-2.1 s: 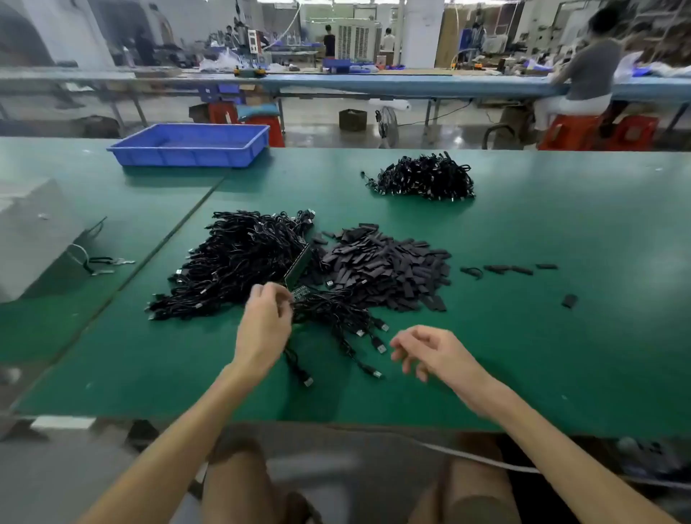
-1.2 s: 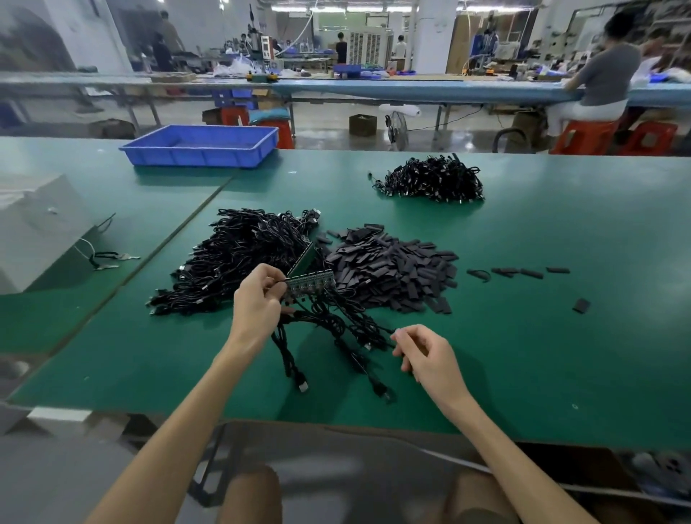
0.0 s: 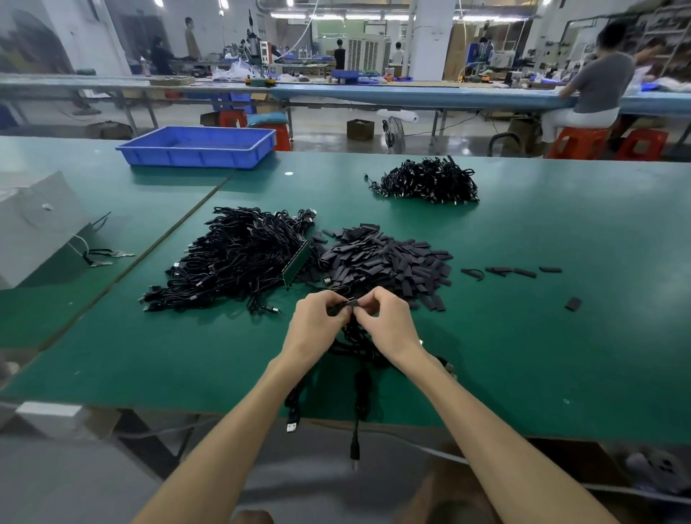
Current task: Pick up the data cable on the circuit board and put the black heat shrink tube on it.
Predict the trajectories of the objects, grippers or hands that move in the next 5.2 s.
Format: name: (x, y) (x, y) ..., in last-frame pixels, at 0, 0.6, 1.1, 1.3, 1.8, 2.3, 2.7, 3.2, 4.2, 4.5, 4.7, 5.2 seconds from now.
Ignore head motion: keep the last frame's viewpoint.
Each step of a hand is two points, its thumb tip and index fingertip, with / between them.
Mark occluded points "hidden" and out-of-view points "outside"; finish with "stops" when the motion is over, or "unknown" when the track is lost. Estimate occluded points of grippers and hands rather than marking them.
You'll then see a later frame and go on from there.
circuit board strip with attached black cables: (343, 309) (303, 303) (247, 311) stops
bundled black USB cable: (423, 351) (432, 347) (431, 370) (431, 371) (429, 378) stops
black heat shrink tube: hidden hidden hidden hidden hidden hidden hidden (367, 311) (382, 317) stops
left hand: (348, 309)/(350, 306) (297, 297)/(305, 295) (360, 306)/(362, 305) (348, 312)/(358, 314) (375, 299)/(377, 285) (377, 293)/(377, 294) (372, 307)/(370, 309) (372, 321)/(375, 308) (367, 323)/(382, 313) (363, 322)/(380, 315) (366, 320)/(382, 314) (363, 326)/(380, 316)
right hand: (357, 308)/(360, 309) (444, 285)/(445, 283) (424, 305)/(420, 301) (427, 306)/(422, 301) (412, 309)/(409, 305) (408, 310)/(404, 307) (406, 313)/(401, 309) (408, 315)/(401, 310) (401, 317)/(396, 313) (394, 323)/(395, 316) stops

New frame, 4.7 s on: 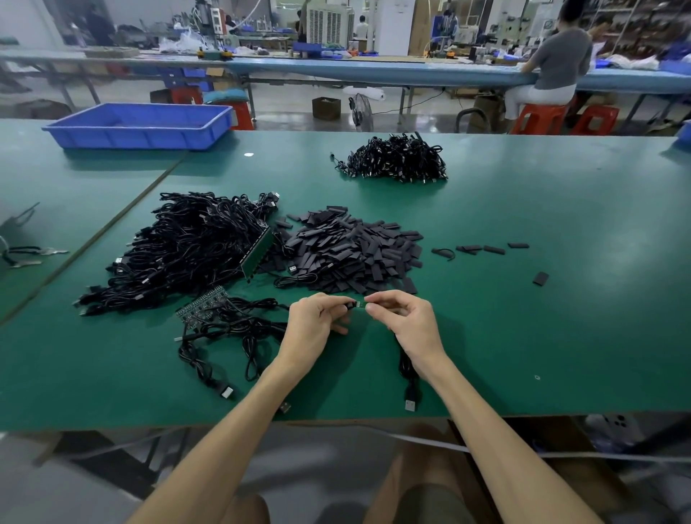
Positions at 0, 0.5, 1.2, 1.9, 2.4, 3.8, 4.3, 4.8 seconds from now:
black heat shrink tube: (351, 305) (351, 307) (357, 311) (363, 317) (355, 311) (364, 312) stops
left hand: (337, 307)/(355, 300) (335, 314)/(353, 302) (348, 313)/(358, 302) (358, 318)/(363, 312) (342, 306)/(349, 312) (360, 319)/(363, 304) (353, 312)/(354, 297) (356, 320)/(359, 303)

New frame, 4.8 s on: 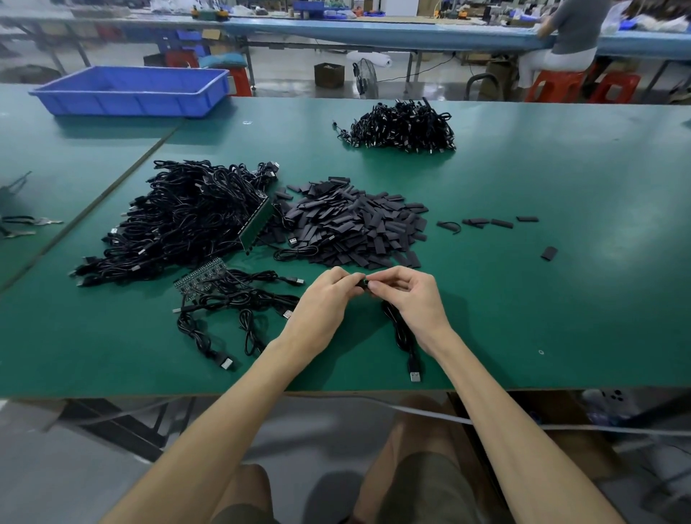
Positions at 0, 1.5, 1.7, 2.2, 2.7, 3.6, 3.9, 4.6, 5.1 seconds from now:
right hand: (369, 287)/(369, 280) (363, 283)/(360, 291) (364, 282)/(363, 290) (362, 284)/(362, 289) (363, 283)/(363, 290) (364, 280)/(360, 289) (363, 283)/(360, 291) (364, 282)/(365, 293) (363, 280)/(364, 287)

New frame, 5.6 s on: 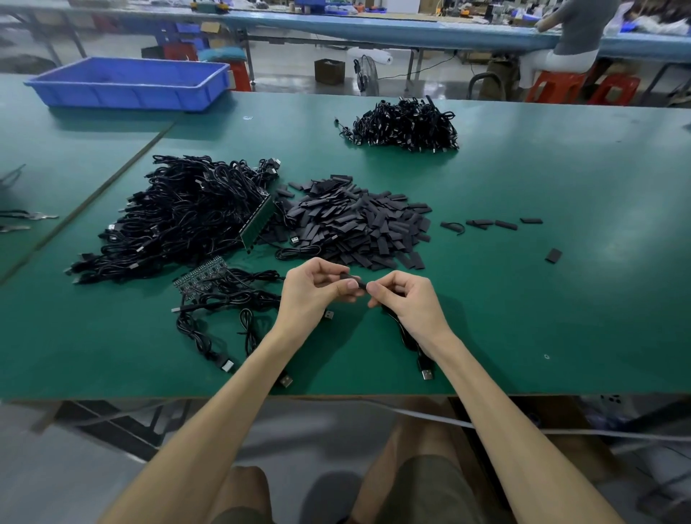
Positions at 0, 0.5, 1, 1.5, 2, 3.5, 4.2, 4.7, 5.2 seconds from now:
circuit board strip with attached black cables: (201, 278) (201, 278) (212, 271) (283, 272) (311, 289) (237, 283) stops
bundled black USB cable: (409, 338) (407, 340) (485, 329) (480, 311) stops
bundled black USB cable: hidden hidden hidden hidden (346, 346) (375, 350) (370, 351) (375, 350) (385, 347)
black heat shrink tube: (358, 284) (355, 282) (440, 266) (433, 265) stops
left hand: (354, 284)/(345, 275) (342, 273)/(348, 267) (214, 266)/(208, 257) (286, 274)/(294, 266) (323, 291)/(322, 282) (374, 287)/(368, 287) (357, 286)/(357, 293) (359, 283)/(358, 288) (356, 284)/(341, 275)
right hand: (366, 285)/(369, 292) (364, 286)/(368, 294) (452, 267)/(450, 275) (356, 286)/(355, 265) (329, 293)/(335, 296) (387, 267)/(384, 264) (379, 267)/(373, 265) (371, 274)/(370, 265) (386, 269)/(379, 258)

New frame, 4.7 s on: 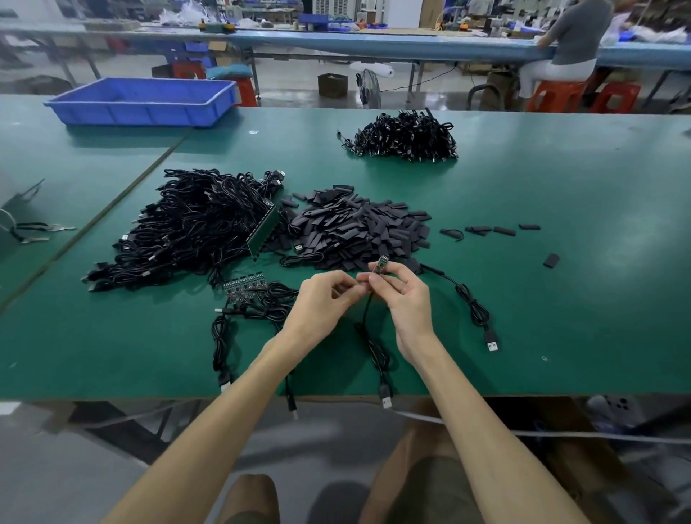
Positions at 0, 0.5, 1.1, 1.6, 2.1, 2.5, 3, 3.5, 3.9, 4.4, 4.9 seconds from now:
black heat shrink tube: hidden (358, 285) (364, 282) (357, 294) (358, 277) (349, 262) (346, 263) (342, 265) (341, 263) (339, 266) (335, 268)
left hand: (361, 286)/(359, 291) (358, 287)/(343, 279) (351, 282)/(359, 281) (365, 294)/(367, 291) (355, 281)/(361, 277) (346, 266)/(349, 265) (342, 260)/(349, 261) (347, 263)/(348, 266) (348, 267)/(349, 265) (346, 271)/(349, 271) (338, 268)/(342, 269)
right hand: (372, 277)/(371, 269) (386, 272)/(379, 263) (379, 275)/(374, 266) (374, 277)/(373, 265) (369, 277)/(373, 269) (364, 280)/(369, 273) (366, 279)/(363, 278) (364, 282)/(366, 280) (362, 284)/(366, 280) (360, 287)/(364, 282) (349, 294)/(356, 282)

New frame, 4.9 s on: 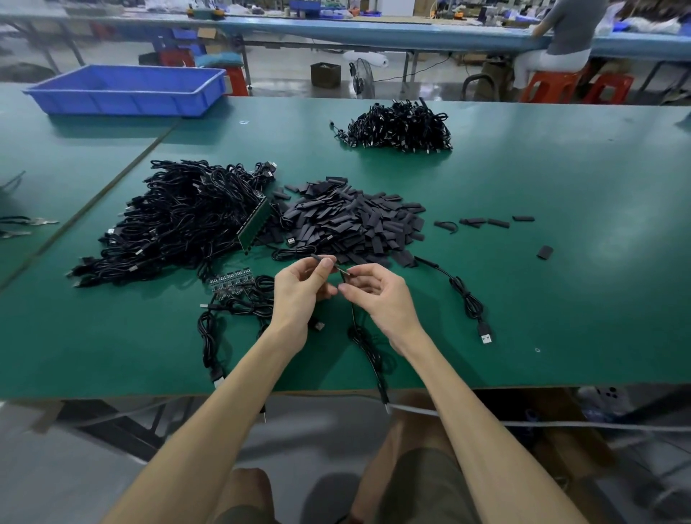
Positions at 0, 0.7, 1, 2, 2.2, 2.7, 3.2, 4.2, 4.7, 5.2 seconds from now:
bundled black USB cable: (366, 346) (367, 342) (370, 343) (368, 361) stops
black heat shrink tube: (326, 261) (330, 267) (333, 269) (339, 284) stops
left hand: (329, 262)/(333, 263) (334, 267)/(341, 273) (336, 272)/(344, 275) (339, 289)/(338, 280) (330, 292)/(336, 281) (338, 295)/(333, 284) (335, 291)/(333, 283) (335, 292)/(331, 285) stops
right hand: (340, 288)/(347, 276) (352, 279)/(347, 278) (354, 282)/(350, 282) (352, 277)/(352, 280) (352, 277)/(352, 282) (351, 279)/(351, 284) (350, 284)/(351, 287) (349, 283)/(350, 287) (347, 282)/(347, 287) (343, 286)/(343, 291)

